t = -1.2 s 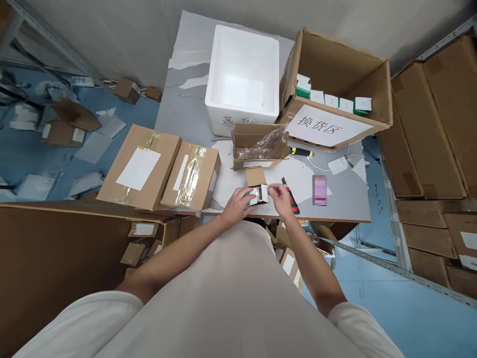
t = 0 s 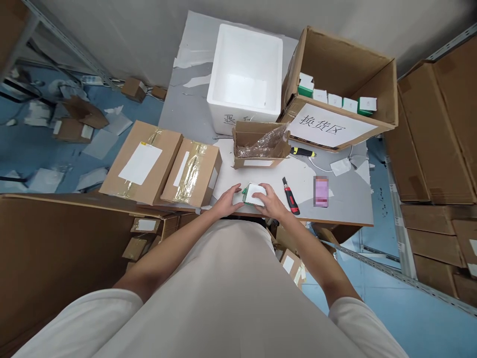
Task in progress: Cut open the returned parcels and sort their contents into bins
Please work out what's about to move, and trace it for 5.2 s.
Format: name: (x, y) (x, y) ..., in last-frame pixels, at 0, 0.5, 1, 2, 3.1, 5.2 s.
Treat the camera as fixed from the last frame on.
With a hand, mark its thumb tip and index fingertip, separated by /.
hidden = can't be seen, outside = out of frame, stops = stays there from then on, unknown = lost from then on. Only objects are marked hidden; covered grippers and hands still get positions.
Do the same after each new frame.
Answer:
green and white product box: (254, 195) (323, 154) (336, 66) (318, 79) stops
open cardboard box with bubble wrap: (261, 144) (261, 144) (261, 144) (259, 149) (340, 282) hidden
small taped cardboard parcel: (192, 173) (192, 173) (192, 173) (192, 173) (192, 173) (258, 183)
left hand: (243, 205)/(241, 185) (245, 182)/(247, 172) (242, 162)/(250, 161) (244, 171)/(237, 159) (300, 259)/(326, 247) (245, 196)/(235, 174)
right hand: (257, 205)/(252, 197) (331, 174)/(349, 155) (331, 66)/(343, 56) unknown

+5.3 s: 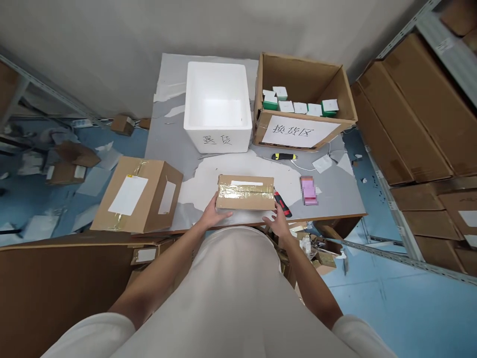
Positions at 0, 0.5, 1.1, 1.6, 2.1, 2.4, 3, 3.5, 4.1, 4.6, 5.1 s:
red and black utility knife: (282, 204) (282, 204) (282, 204) (282, 204) (282, 204) (282, 204) (282, 204) (282, 204) (282, 204) (276, 197) (283, 182)
left hand: (231, 212)/(221, 192) (221, 206)/(222, 199) (224, 205)/(217, 191) (224, 211)/(221, 201) (221, 204)/(215, 193) (221, 204)/(216, 194) (222, 207)/(217, 198) (216, 199)/(216, 194) (220, 208)/(219, 205) (219, 200)/(217, 193) (230, 205)/(229, 194)
right hand: (264, 217)/(271, 202) (265, 207)/(265, 201) (262, 207)/(267, 190) (263, 209)/(264, 195) (267, 198)/(270, 186) (265, 199)/(271, 186) (267, 203)/(266, 194) (268, 195)/(264, 191) (268, 200)/(267, 193) (276, 191)/(276, 189) (280, 190)/(283, 175)

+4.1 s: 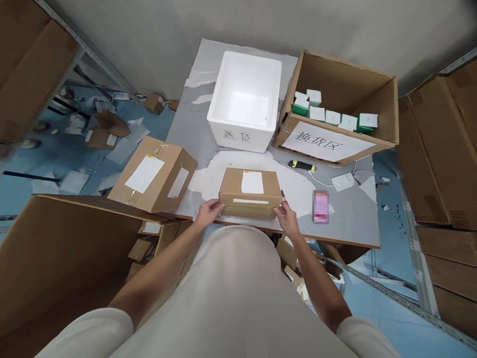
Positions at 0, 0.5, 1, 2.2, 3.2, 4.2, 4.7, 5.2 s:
small taped cardboard parcel: (250, 191) (250, 192) (252, 189) (251, 193) (263, 194) (260, 198) (259, 189) (253, 181)
red and black utility knife: (284, 199) (284, 206) (294, 192) (254, 193) (297, 211) (294, 236) (289, 210) (275, 181)
left hand: (225, 206)/(225, 202) (226, 197)/(226, 190) (236, 205)/(238, 194) (238, 209)/(241, 200) (251, 212)/(252, 181) (250, 213)/(250, 181) (239, 174)/(241, 169) (233, 201)/(232, 200)
right hand: (275, 209)/(276, 201) (286, 202)/(286, 199) (290, 201)/(297, 186) (265, 197)/(247, 193) (297, 221)/(299, 209) (297, 246)/(293, 229) (288, 211)/(289, 211) (273, 183)/(277, 181)

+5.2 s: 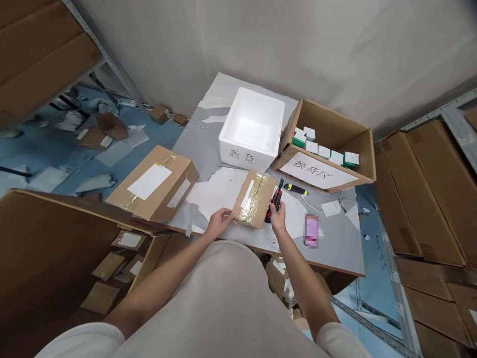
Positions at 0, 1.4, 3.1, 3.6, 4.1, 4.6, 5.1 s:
small taped cardboard parcel: (253, 199) (254, 203) (249, 203) (250, 211) (248, 212) (251, 211) (250, 208)
red and black utility knife: (275, 201) (285, 222) (277, 223) (280, 218) (277, 232) (282, 207) (241, 207)
left hand: (234, 217)/(232, 216) (244, 221)/(243, 191) (230, 216)/(225, 202) (225, 211)/(225, 204) (221, 226)/(223, 218) (234, 219)/(237, 211) (234, 224)/(239, 218)
right hand: (272, 203)/(275, 201) (284, 230)/(286, 218) (279, 222)/(275, 221) (279, 221)/(277, 219) (276, 235)/(275, 231) (279, 214)/(279, 208) (250, 213)/(246, 209)

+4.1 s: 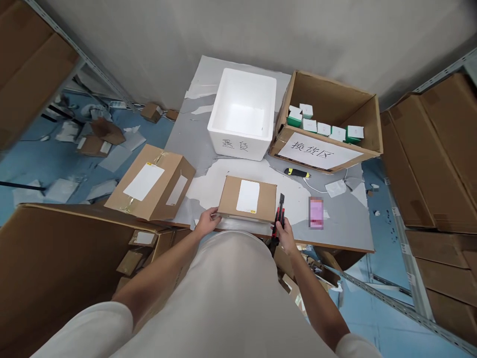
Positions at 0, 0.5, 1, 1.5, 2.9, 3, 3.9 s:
red and black utility knife: (279, 218) (281, 193) (238, 197) (273, 203) (304, 211) (316, 208) (293, 227)
left hand: (222, 217)/(224, 209) (233, 209)/(235, 202) (234, 214)/(238, 208) (235, 213)/(238, 208) (235, 214)/(238, 209) (235, 214)/(238, 209) (243, 218)/(243, 187)
right hand: (278, 221)/(277, 217) (279, 200)/(279, 194) (248, 202)/(244, 198) (287, 209)/(280, 206) (317, 218)/(313, 214) (317, 219)/(315, 211) (295, 232)/(291, 219)

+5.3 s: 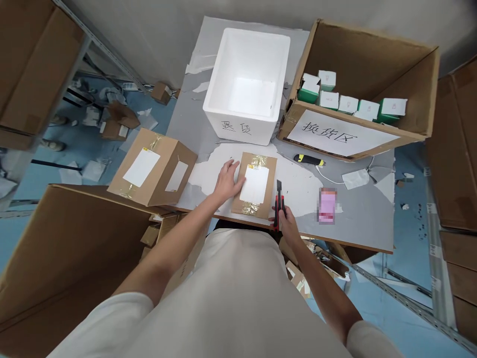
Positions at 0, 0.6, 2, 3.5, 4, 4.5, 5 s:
small taped cardboard parcel: (254, 185) (239, 187) stops
red and black utility knife: (279, 206) (247, 188) (248, 211) (262, 212) (268, 207) (227, 209) (227, 209)
left hand: (243, 179)/(238, 163) (210, 187)/(205, 192) (231, 203)/(230, 171) (213, 191)/(210, 178) (223, 201)/(229, 192) stops
right hand: (279, 208)/(277, 205) (274, 182)/(274, 181) (269, 217)/(271, 207) (277, 205)/(277, 203) (284, 203)/(288, 201) (240, 186)/(243, 168) (242, 176)/(242, 172)

